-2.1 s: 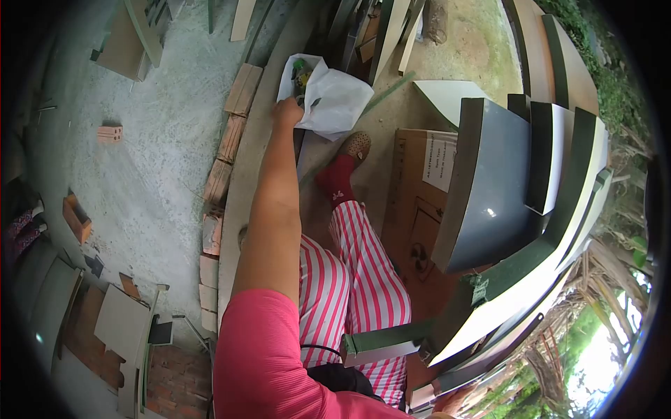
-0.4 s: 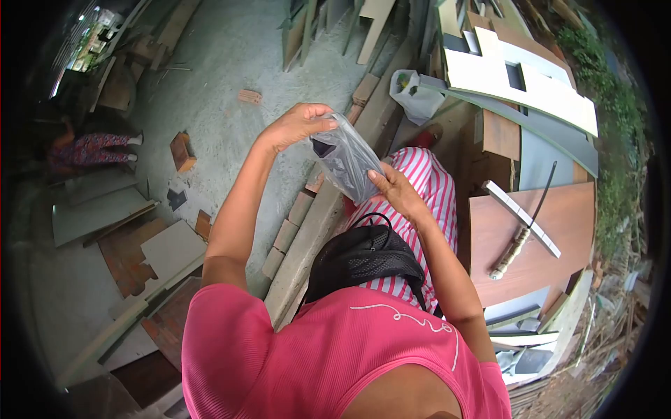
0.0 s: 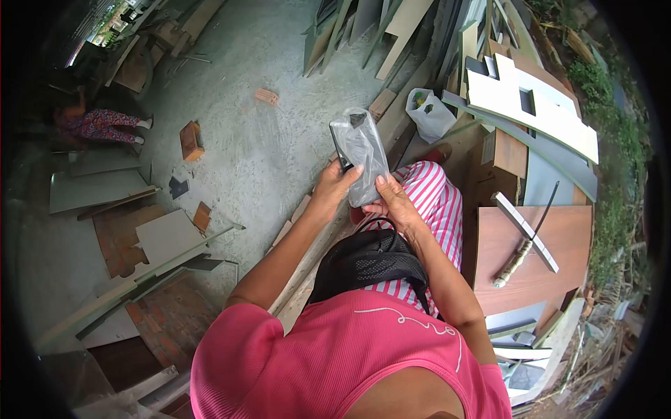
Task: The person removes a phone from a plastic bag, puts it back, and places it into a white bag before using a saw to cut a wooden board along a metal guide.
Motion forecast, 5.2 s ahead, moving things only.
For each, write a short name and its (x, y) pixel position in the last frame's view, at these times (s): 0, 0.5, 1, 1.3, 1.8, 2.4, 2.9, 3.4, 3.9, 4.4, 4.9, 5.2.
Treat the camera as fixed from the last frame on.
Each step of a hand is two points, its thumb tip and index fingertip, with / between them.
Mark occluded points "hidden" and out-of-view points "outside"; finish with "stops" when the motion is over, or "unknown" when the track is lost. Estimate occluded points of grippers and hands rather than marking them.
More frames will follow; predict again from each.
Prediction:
phone in clear plastic bag: (359, 155) (353, 163) (357, 177) (351, 162) (338, 156) (356, 174) (343, 164) (333, 171) (337, 183) (360, 177) (398, 140) (403, 143)
left hand: (361, 167)/(360, 158) (359, 183)/(360, 175) (355, 187)/(358, 179) (291, 142)/(318, 138) (326, 146)/(336, 139) (324, 142)/(359, 146) (323, 144)/(354, 139) (320, 151)/(340, 151) (335, 163)/(346, 165) (359, 176)/(361, 170) (399, 141)/(400, 137) (405, 143)/(406, 140)
right hand: (379, 176)/(367, 169) (352, 165)/(377, 130) (377, 150)/(375, 142) (387, 150)/(376, 151) (375, 160)/(403, 131) (367, 129)/(372, 120) (362, 172)/(366, 148) (429, 198)/(434, 175) (488, 224)/(489, 210) (547, 288)/(549, 279) (521, 285)/(524, 282) (516, 281)/(521, 277)

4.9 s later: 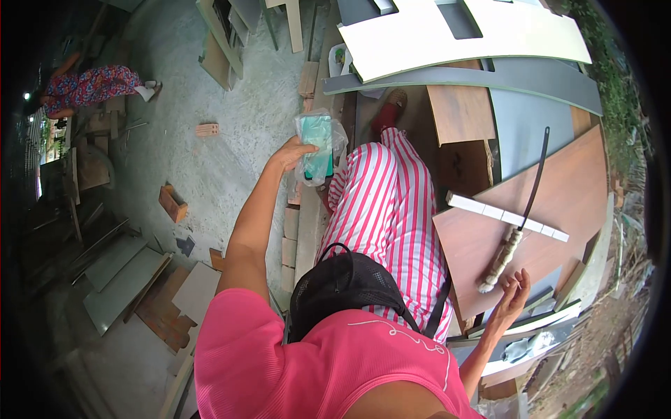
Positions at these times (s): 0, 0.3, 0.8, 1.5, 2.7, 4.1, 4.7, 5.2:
phone in clear plastic bag: (318, 146) (328, 141) (334, 151) (332, 160) (317, 82) hidden hidden hidden
left hand: (318, 149)/(322, 138) (328, 143)/(332, 133) (333, 156)/(331, 144) (328, 148)/(328, 152) (319, 85)/(304, 78) (348, 173)/(340, 154) (484, 252)/(492, 218) (479, 232)/(492, 204)
right hand: (516, 282)/(523, 270) (511, 274)/(519, 263) (509, 274)/(517, 263) (509, 274)/(516, 263) (503, 266)/(515, 264) (514, 280)/(527, 264) (478, 283)/(504, 272) (481, 287)/(511, 279)

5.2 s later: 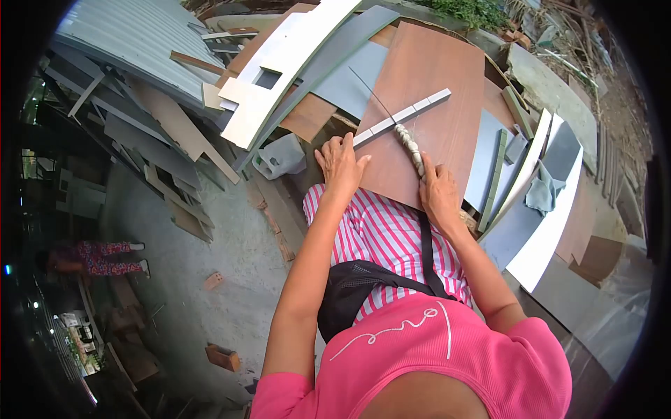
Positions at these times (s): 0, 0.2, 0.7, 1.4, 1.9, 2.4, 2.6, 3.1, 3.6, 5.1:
hand saw with wrapped handle: (397, 126) (395, 123) (402, 127) (402, 134) (384, 108) (398, 126) (381, 105) (401, 132) (417, 156) (373, 103)
white marked strip: (403, 115) (403, 114) (401, 125) (390, 116) (383, 109) (383, 109) (381, 108) (382, 109) (382, 109) (374, 106)
left hand: (365, 156)/(349, 134) (371, 148)/(357, 130) (391, 134)/(386, 128) unknown
right hand: (420, 185)/(425, 153) (408, 169)/(414, 138) (423, 165)/(410, 136) (429, 173)/(413, 143) (411, 143)/(395, 116) (424, 159)/(408, 132) (408, 137)/(391, 111) (425, 164)/(411, 140) (441, 192)/(426, 164) (397, 131)/(400, 127)

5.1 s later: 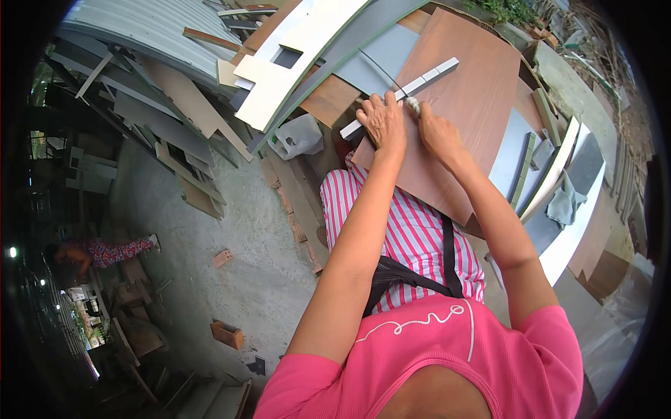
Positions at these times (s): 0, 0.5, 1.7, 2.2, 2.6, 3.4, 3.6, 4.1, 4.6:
hand saw with wrapped handle: (403, 91) (433, 134) (443, 153) (446, 145) (431, 130) (425, 129) stops
right hand: (427, 123)/(430, 119) (452, 166)/(456, 160) (458, 188)/(463, 177) (463, 181)/(469, 165) (453, 169)/(453, 140) (448, 173)/(443, 143) (444, 175)/(439, 145) stops

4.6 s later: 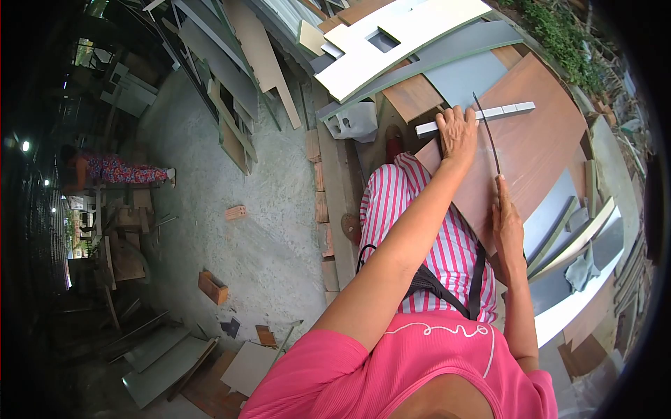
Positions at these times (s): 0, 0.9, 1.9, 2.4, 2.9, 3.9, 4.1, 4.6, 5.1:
hand saw with wrapped handle: (496, 160) (496, 160) (495, 160) (494, 155) (494, 165) (488, 146) (493, 181) (493, 159) (482, 123)
right hand: (497, 207)/(504, 177) (496, 206)/(504, 177) (497, 208)/(503, 176) (497, 203)/(501, 170) (495, 207)/(500, 177) (490, 186)/(493, 159) (490, 218)/(497, 190) (495, 204)/(502, 175) (490, 164)/(491, 135)

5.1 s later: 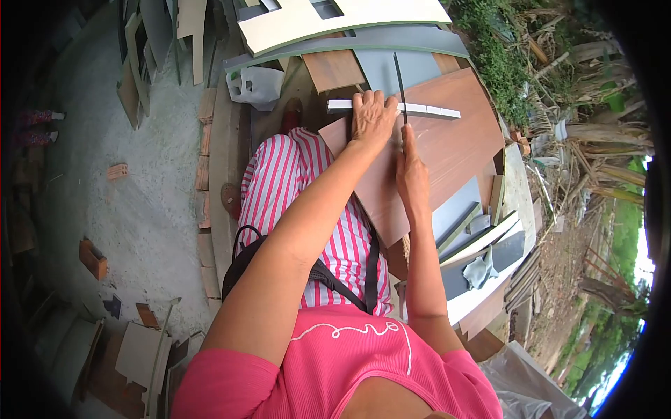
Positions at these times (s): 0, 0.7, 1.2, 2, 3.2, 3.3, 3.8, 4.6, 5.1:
hand saw with wrapped handle: (405, 113) (402, 112) (406, 168) (405, 128) (404, 164) (403, 150) (402, 163) (401, 174) (410, 167)
right hand: (402, 155)/(412, 127) (402, 153)/(409, 125) (401, 216)/(410, 185) (404, 170)/(411, 142) (399, 212)/(408, 180) (401, 195)/(409, 163) (398, 210)/(406, 177) (397, 216)/(407, 185) (411, 213)/(423, 184)

